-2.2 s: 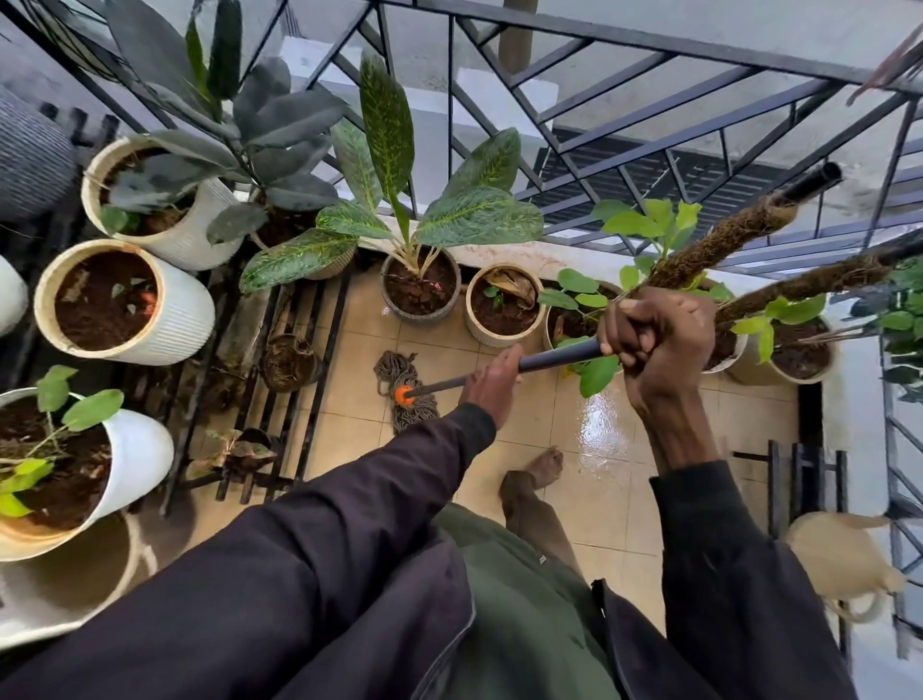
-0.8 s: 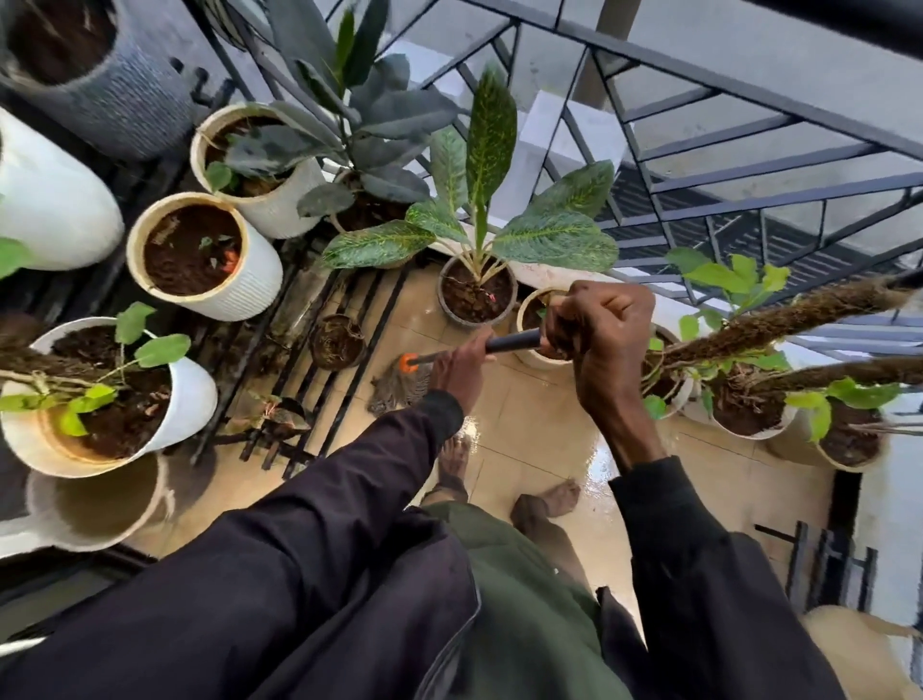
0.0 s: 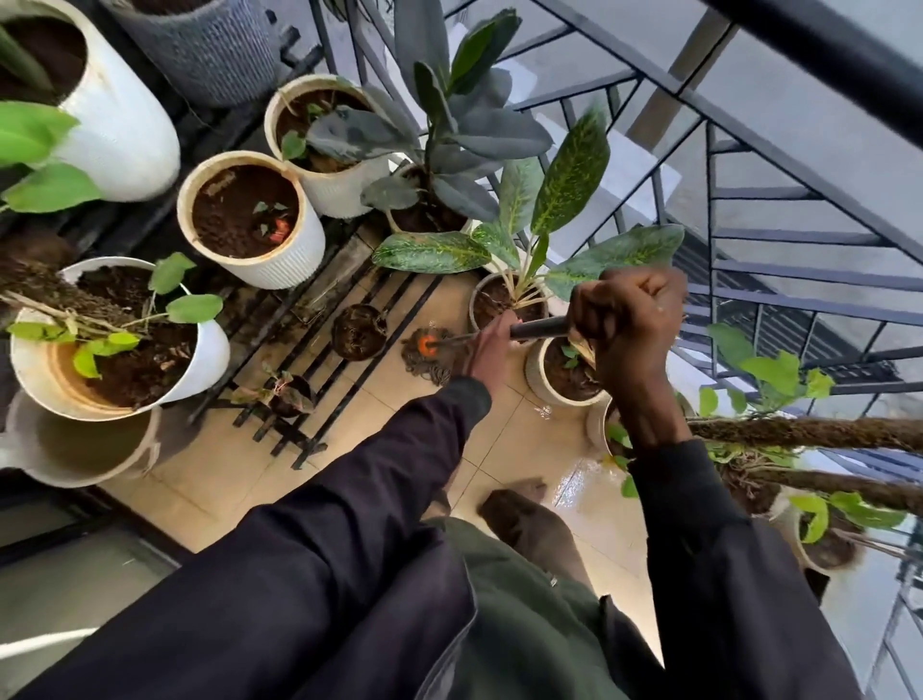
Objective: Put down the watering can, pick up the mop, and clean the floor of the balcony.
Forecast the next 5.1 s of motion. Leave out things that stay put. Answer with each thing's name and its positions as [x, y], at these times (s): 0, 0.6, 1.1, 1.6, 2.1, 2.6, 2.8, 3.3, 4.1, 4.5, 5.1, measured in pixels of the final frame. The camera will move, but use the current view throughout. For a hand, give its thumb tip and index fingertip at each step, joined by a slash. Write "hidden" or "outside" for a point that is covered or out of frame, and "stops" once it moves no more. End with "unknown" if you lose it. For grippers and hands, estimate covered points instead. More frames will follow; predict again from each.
string mop with grey and orange handle: [505, 333] [500, 306] [526, 254] [508, 276] [475, 305] [526, 262] [528, 254] [474, 300] [457, 361] [415, 459] [352, 615]
left hand: [496, 338]/[511, 334] [492, 326]/[503, 306] [518, 276]/[534, 262] [499, 282]/[522, 272] [479, 321]/[500, 304] [515, 287]/[538, 272] [514, 272]/[541, 264] [489, 324]/[494, 302] [477, 367]/[494, 354] [431, 437]/[442, 415] [376, 563]/[379, 534]
right hand: [578, 293]/[601, 322] [570, 236]/[593, 268] [580, 212]/[584, 239] [603, 226]/[625, 246] [592, 216]/[612, 240] [618, 232]/[626, 249] [621, 218]/[632, 238] [596, 215]/[611, 229] [587, 316]/[605, 337] [503, 406]/[533, 439] [393, 591]/[424, 652]

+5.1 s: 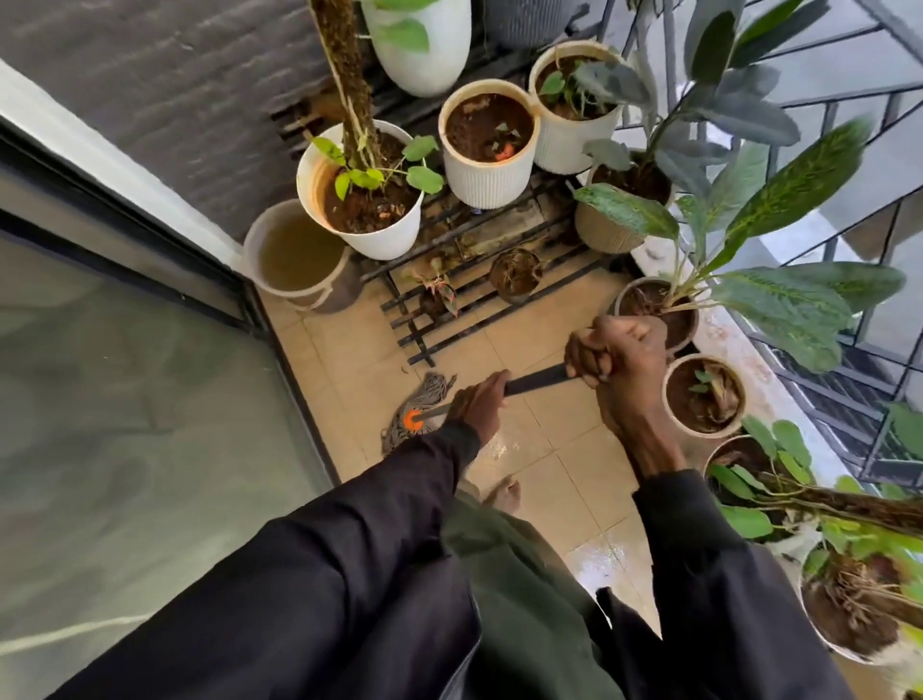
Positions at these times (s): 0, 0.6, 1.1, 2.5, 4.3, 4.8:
string mop with grey and orange handle: [490, 393] [339, 308] [285, 274] [282, 294] outside outside
left hand: [493, 402]/[507, 381] [362, 328]/[375, 324] [336, 295]/[345, 278] [328, 319]/[334, 296] [702, 699]/outside outside
right hand: [578, 329]/[599, 361] [326, 301]/[340, 336] [272, 194]/[255, 212] [220, 180]/[217, 225] unknown

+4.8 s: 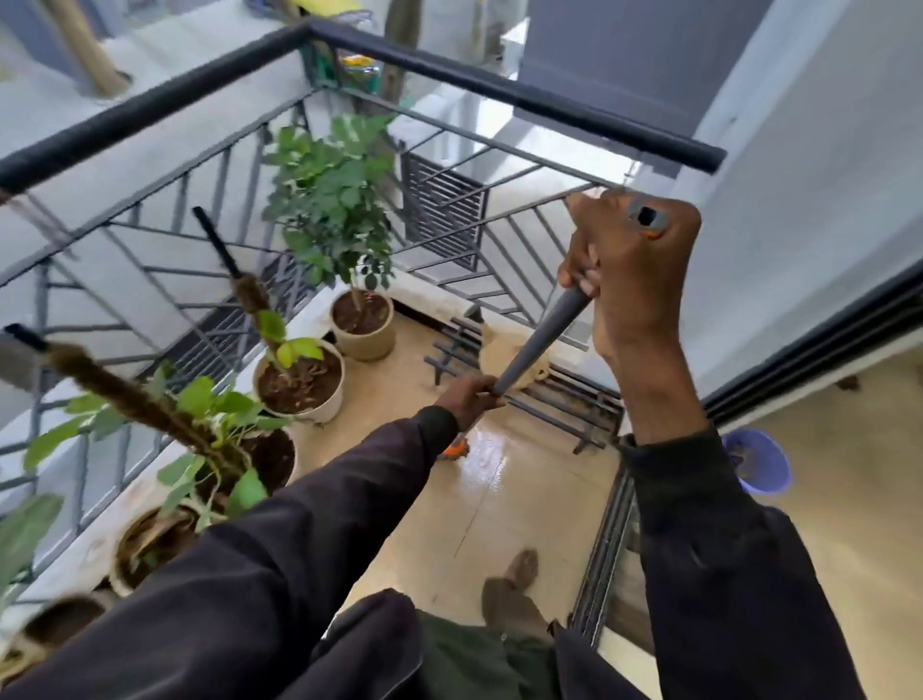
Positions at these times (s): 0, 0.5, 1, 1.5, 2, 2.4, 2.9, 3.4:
string mop with grey and orange handle: [512, 372] [723, 320] [807, 300] [776, 293] [761, 284] [772, 277] [766, 282] [759, 283]
left hand: [495, 408]/[494, 402] [678, 361]/[674, 357] [749, 353]/[751, 348] [729, 339]/[729, 339] [736, 305]/[734, 308] [751, 291]/[741, 297] [733, 273]/[723, 284] [731, 272]/[722, 282]
right hand: [566, 207]/[594, 252] [831, 139]/[855, 165] [914, 155]/outside [856, 200]/[866, 206] [838, 197]/[835, 205] [819, 224]/[817, 245] [810, 229]/[795, 257] [800, 245]/[792, 268]

